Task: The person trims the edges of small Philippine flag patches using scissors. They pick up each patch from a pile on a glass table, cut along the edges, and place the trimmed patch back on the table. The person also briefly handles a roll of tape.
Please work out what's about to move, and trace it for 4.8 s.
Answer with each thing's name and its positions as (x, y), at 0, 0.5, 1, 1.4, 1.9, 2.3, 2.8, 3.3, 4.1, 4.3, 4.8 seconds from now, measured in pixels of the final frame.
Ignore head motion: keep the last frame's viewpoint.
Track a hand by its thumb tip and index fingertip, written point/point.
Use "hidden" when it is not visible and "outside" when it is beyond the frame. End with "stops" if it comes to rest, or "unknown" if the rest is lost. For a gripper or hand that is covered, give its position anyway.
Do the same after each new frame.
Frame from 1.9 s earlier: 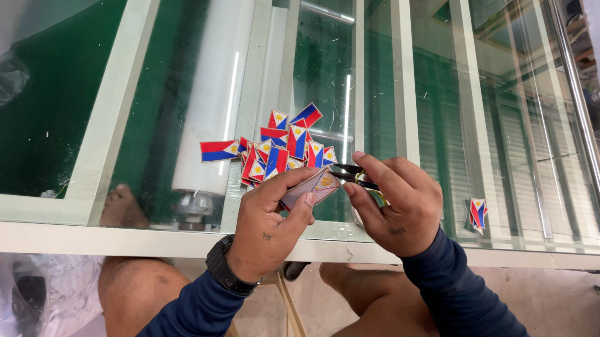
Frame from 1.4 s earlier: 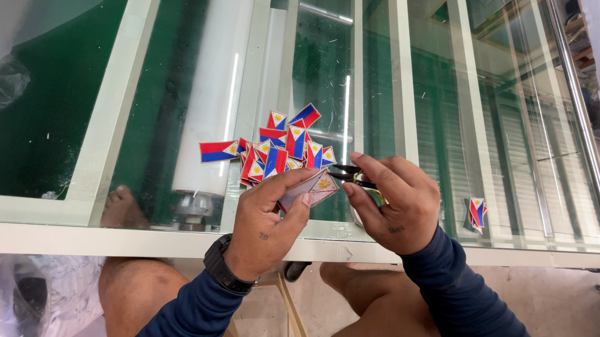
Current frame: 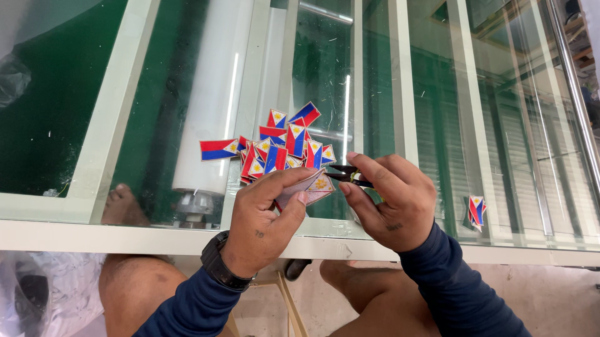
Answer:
Philippine flag patch: (305, 190) (307, 193) (301, 187) (302, 190) (302, 192) (301, 195) (301, 196) (302, 184) (302, 203) (304, 213) (303, 215)
black thread snips: (354, 177) (355, 178) (359, 183) (353, 182) (348, 185) (347, 187) (356, 180) (358, 168) (366, 192) (362, 201) (358, 203)
left hand: (301, 197)/(311, 172) (305, 196)/(315, 174) (300, 194)/(306, 170) (300, 195)/(308, 174) (300, 197)/(308, 175) (299, 200)/(309, 183) (298, 201)/(308, 183) (292, 215)/(295, 163) (301, 213)/(311, 183) (303, 221)/(317, 191) (303, 220)/(317, 200)
right hand: (344, 185)/(352, 154) (344, 183)/(353, 158) (345, 189)/(349, 163) (343, 191)/(346, 160) (341, 195)/(342, 164) (341, 198)/(341, 172) (353, 188)/(352, 175) (333, 184)/(330, 185) (354, 196)/(362, 167) (356, 207)/(364, 177) (354, 208)/(358, 179)

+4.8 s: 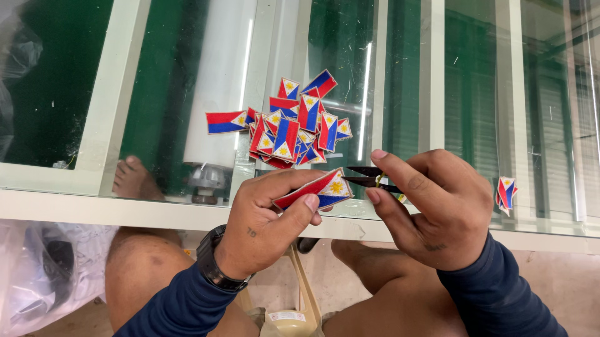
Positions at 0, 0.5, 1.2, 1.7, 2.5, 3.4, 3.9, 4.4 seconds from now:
black thread snips: (377, 180) (376, 184) (389, 188) (373, 192) (378, 185) (372, 188) (378, 187) (378, 187)
left hand: (313, 197)/(330, 176) (313, 201)/(330, 182) (312, 198)/(329, 180) (310, 203)/(327, 188) stops
right hand: (372, 186)/(378, 153) (370, 191)/(374, 158) (376, 196)/(382, 161) (368, 200)/(366, 173) (372, 195)/(376, 161) (365, 198)/(365, 165) (373, 195)/(376, 165) (373, 197)/(373, 164)

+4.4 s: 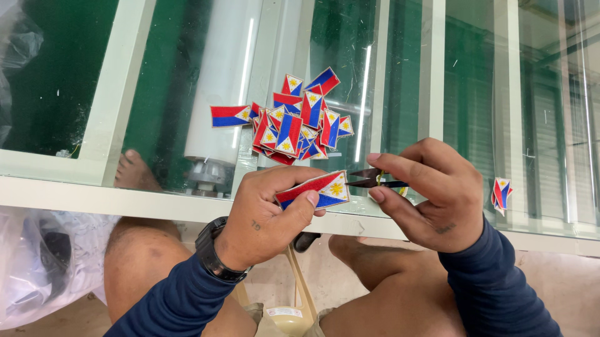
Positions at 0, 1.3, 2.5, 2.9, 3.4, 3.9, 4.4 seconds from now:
black thread snips: (379, 179) (382, 177) (384, 185) (376, 181) (362, 201) (378, 193) (381, 196)
left hand: (313, 192)/(327, 177) (313, 189)/(329, 175) (314, 179)/(329, 182) (320, 182)/(330, 186) (319, 176)/(332, 181) (317, 186)/(327, 182) (319, 189)/(329, 188)
right hand: (373, 189)/(374, 156) (370, 188)/(372, 158) (361, 190)/(372, 174) (362, 189)/(370, 165) (355, 203)/(364, 190) (361, 203)/(377, 171) (365, 203)/(382, 177)

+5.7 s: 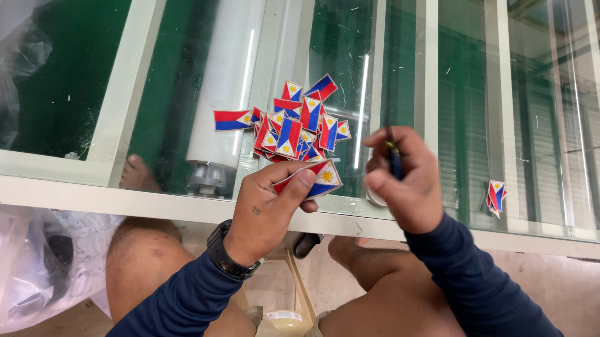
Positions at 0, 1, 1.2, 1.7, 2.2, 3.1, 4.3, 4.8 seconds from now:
Philippine flag patch: (308, 181) (317, 181) (316, 191) (308, 186) (316, 181) stops
black thread snips: (393, 153) (361, 166) (353, 167) (364, 167) (359, 175) (351, 178) (344, 181) (345, 181)
left hand: (309, 172)/(322, 169) (315, 178)/(320, 172) (321, 185)/(321, 185) (309, 184)/(308, 171) (316, 185)/(320, 164) (319, 189)/(314, 166) (317, 187)/(310, 171) (318, 188)/(310, 171)
right hand: (357, 177)/(367, 144) (342, 173)/(342, 170) (336, 172)/(335, 174) (352, 177)/(356, 160) (351, 182)/(361, 155) (340, 185)/(352, 158) (332, 187)/(345, 163) (332, 187)/(350, 163)

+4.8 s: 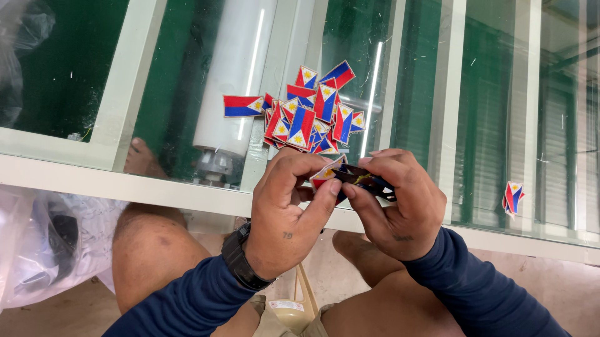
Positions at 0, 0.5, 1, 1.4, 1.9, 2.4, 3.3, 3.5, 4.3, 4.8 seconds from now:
Philippine flag patch: (328, 177) (326, 181) (328, 180) (327, 179) (327, 180) (327, 179) (321, 178) (322, 179) (318, 192) (325, 203)
black thread snips: (363, 179) (360, 182) (358, 181) (362, 181) (361, 176) (360, 175) (370, 173) (370, 175) (366, 184) (370, 194)
left hand: (333, 184)/(326, 166) (334, 189)/(327, 170) (333, 188)/(324, 169) (331, 186)/(326, 167) (331, 185)/(325, 166) (333, 186)/(325, 165) (326, 182)/(333, 164) (325, 183)/(332, 165) (319, 198)/(328, 183) (321, 207)/(333, 194)
right hand: (348, 184)/(370, 160) (347, 187)/(366, 164) (348, 179)/(365, 166) (351, 183)/(371, 165) (353, 181)/(368, 157) (348, 179)/(367, 157) (361, 179)/(371, 152) (363, 182)/(371, 157) (362, 193)/(361, 167) (371, 206)/(358, 178)

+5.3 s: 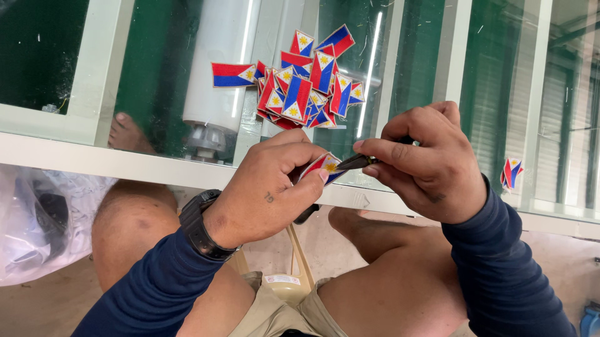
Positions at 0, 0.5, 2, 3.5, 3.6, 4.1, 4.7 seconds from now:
right hand: (367, 174)/(361, 147) (370, 172)/(369, 137) (364, 169)/(363, 139) (360, 157)/(365, 130) (362, 156)/(366, 131) (360, 160)/(364, 130) (355, 163)/(361, 138)

